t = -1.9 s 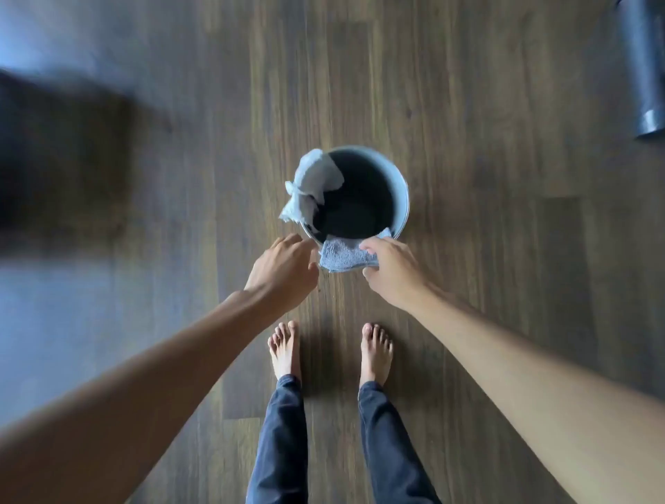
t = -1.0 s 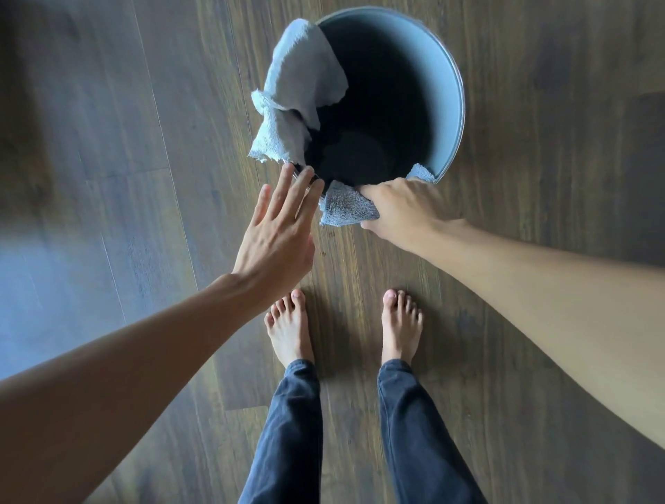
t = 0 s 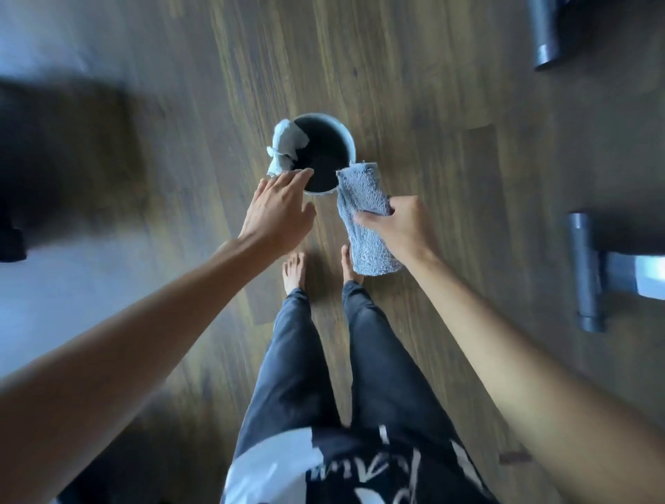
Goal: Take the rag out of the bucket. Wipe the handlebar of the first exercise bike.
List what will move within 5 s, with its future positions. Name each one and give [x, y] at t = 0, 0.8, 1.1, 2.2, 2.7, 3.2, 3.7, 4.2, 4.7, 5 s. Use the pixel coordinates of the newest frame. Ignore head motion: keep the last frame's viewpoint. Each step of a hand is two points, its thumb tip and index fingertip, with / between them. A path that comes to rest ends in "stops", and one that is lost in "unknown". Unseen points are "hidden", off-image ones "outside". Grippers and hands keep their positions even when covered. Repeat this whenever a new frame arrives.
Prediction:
gray terry-cloth rag: [368, 216] outside outside outside outside outside outside outside outside outside
left hand: [312, 201]/[310, 162] outside outside outside outside outside outside outside outside outside
right hand: [355, 219]/[376, 231] outside outside outside outside outside outside outside outside outside

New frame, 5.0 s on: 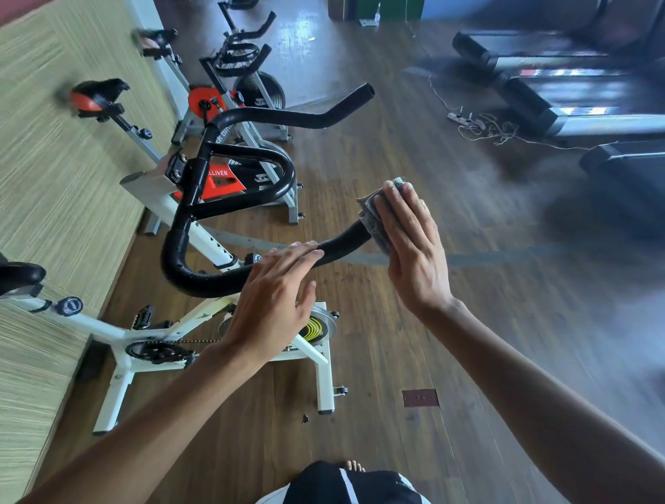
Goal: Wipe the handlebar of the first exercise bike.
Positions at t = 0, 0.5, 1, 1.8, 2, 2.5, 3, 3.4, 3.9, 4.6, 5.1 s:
gray terry-cloth rag: [380, 213] [360, 225] [347, 236] [244, 276] [224, 281] [214, 286] [205, 281] [174, 275] [156, 253] [174, 226] [177, 214]
left hand: [310, 281]/[317, 250] [272, 294]/[251, 250] [238, 305]/[212, 265] [198, 317]/[184, 274] [184, 322]/[177, 280] [234, 320]/[232, 282] [226, 301]/[213, 270] [188, 299]/[176, 264] [157, 272]/[159, 235] [157, 232]/[189, 212] [163, 217]/[192, 198]
right hand: [389, 228]/[385, 195] [359, 247]/[361, 213] [347, 262]/[345, 227] [229, 298]/[242, 268] [216, 304]/[228, 270] [265, 308]/[245, 261] [264, 276]/[268, 254] [258, 270]/[262, 255] [261, 261]/[267, 250] [259, 263]/[261, 254] [258, 263]/[262, 254]

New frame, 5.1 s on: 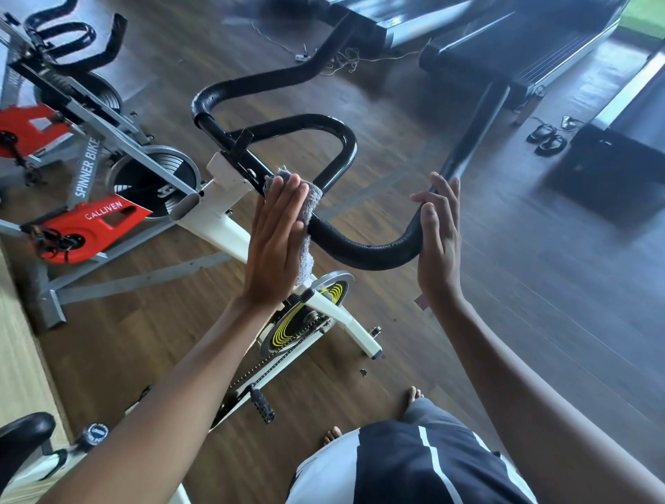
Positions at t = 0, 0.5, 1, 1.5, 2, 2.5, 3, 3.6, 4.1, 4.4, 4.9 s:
gray terry-cloth rag: [299, 210] [297, 203] [336, 224] [338, 227] [370, 278] [326, 244] [366, 265] [413, 225] [432, 190] [463, 138] [482, 100]
left hand: [297, 217]/[297, 187] [291, 209]/[292, 183] [346, 235]/[335, 211] [350, 237]/[336, 218] [352, 235]/[351, 210] [305, 215]/[318, 204] [326, 222]/[334, 209] [352, 177]/[353, 145] [367, 185]/[372, 151] [366, 189]/[371, 161] [366, 190]/[370, 167]
right hand: [427, 205]/[404, 203] [427, 208]/[405, 207] [425, 209]/[405, 207] [424, 214]/[408, 206] [384, 249]/[365, 228] [326, 251]/[337, 219] [367, 246]/[374, 223] [412, 194]/[430, 172] [428, 183]/[451, 144] [457, 151]/[480, 96] [473, 116]/[497, 65]

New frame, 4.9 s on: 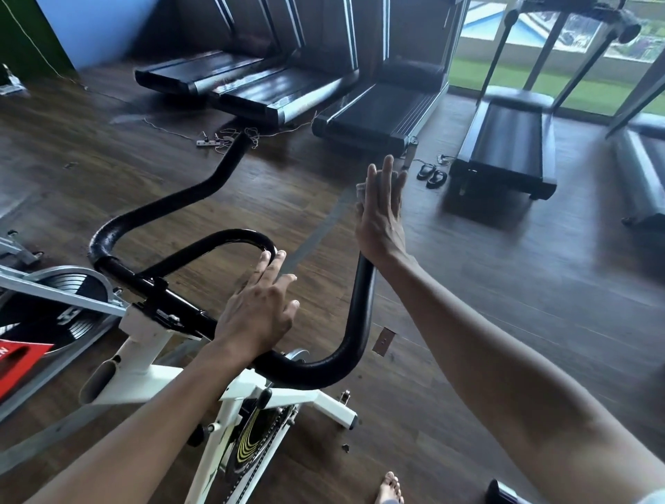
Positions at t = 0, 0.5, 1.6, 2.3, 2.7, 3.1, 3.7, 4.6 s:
gray terry-cloth rag: [374, 193] [373, 185] [316, 367] [325, 368] [428, 371] [563, 357] [598, 273] [393, 146]
left hand: [298, 296]/[295, 270] [298, 298]/[296, 274] [248, 301]/[260, 276] [248, 304]/[258, 278] [374, 304]/[383, 282] [512, 309]/[517, 291] [543, 241]/[548, 236] [354, 149]/[349, 150]
right hand: [371, 207]/[377, 167] [375, 203]/[380, 161] [283, 388]/[288, 340] [313, 381]/[317, 344] [426, 339]/[424, 316] [570, 325]/[565, 309] [602, 250]/[592, 244] [376, 135]/[367, 133]

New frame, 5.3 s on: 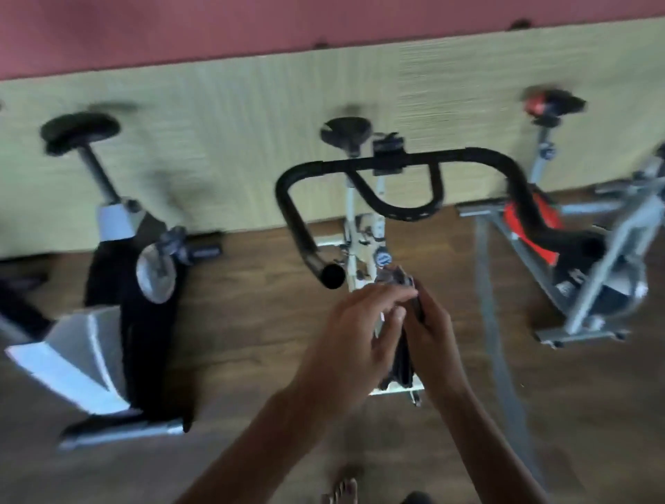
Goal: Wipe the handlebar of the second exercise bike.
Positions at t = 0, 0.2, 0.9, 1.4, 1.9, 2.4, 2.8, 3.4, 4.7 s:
gray terry-cloth rag: [401, 317] [375, 279] [349, 284] [337, 285] [329, 269] [299, 229] [283, 189] [320, 168] [346, 227]
left hand: [397, 304]/[412, 287] [373, 302]/[386, 290] [314, 263]/[327, 260] [310, 265]/[313, 253] [306, 253]/[314, 236] [267, 203]/[286, 204] [271, 178]/[286, 179] [279, 180]/[281, 170] [298, 197]/[307, 188]
right hand: [394, 302]/[383, 283] [370, 270]/[358, 260] [340, 278]/[325, 240] [335, 265]/[311, 242] [324, 249]/[299, 230] [293, 212]/[277, 198] [284, 175]/[270, 168] [329, 175]/[328, 148] [345, 213]/[353, 199]

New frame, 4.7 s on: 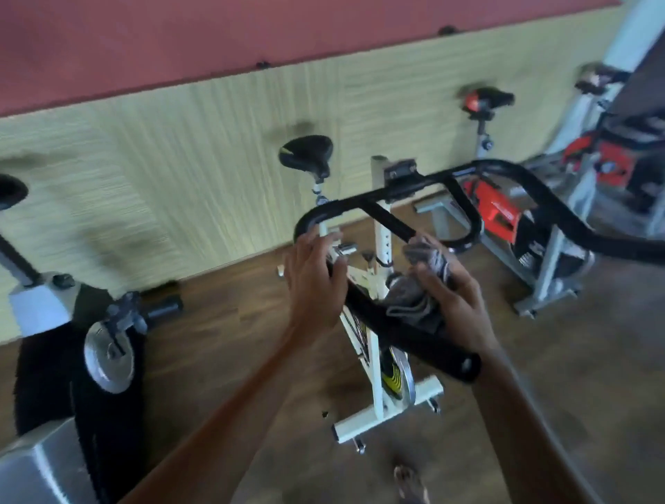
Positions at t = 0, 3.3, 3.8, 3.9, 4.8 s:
gray terry-cloth rag: [420, 283] hidden hidden hidden [343, 229]
left hand: [348, 257]/[346, 240] [263, 219]/[303, 220] [271, 226]/[301, 225] [272, 228]/[300, 225] [277, 224]/[300, 232]

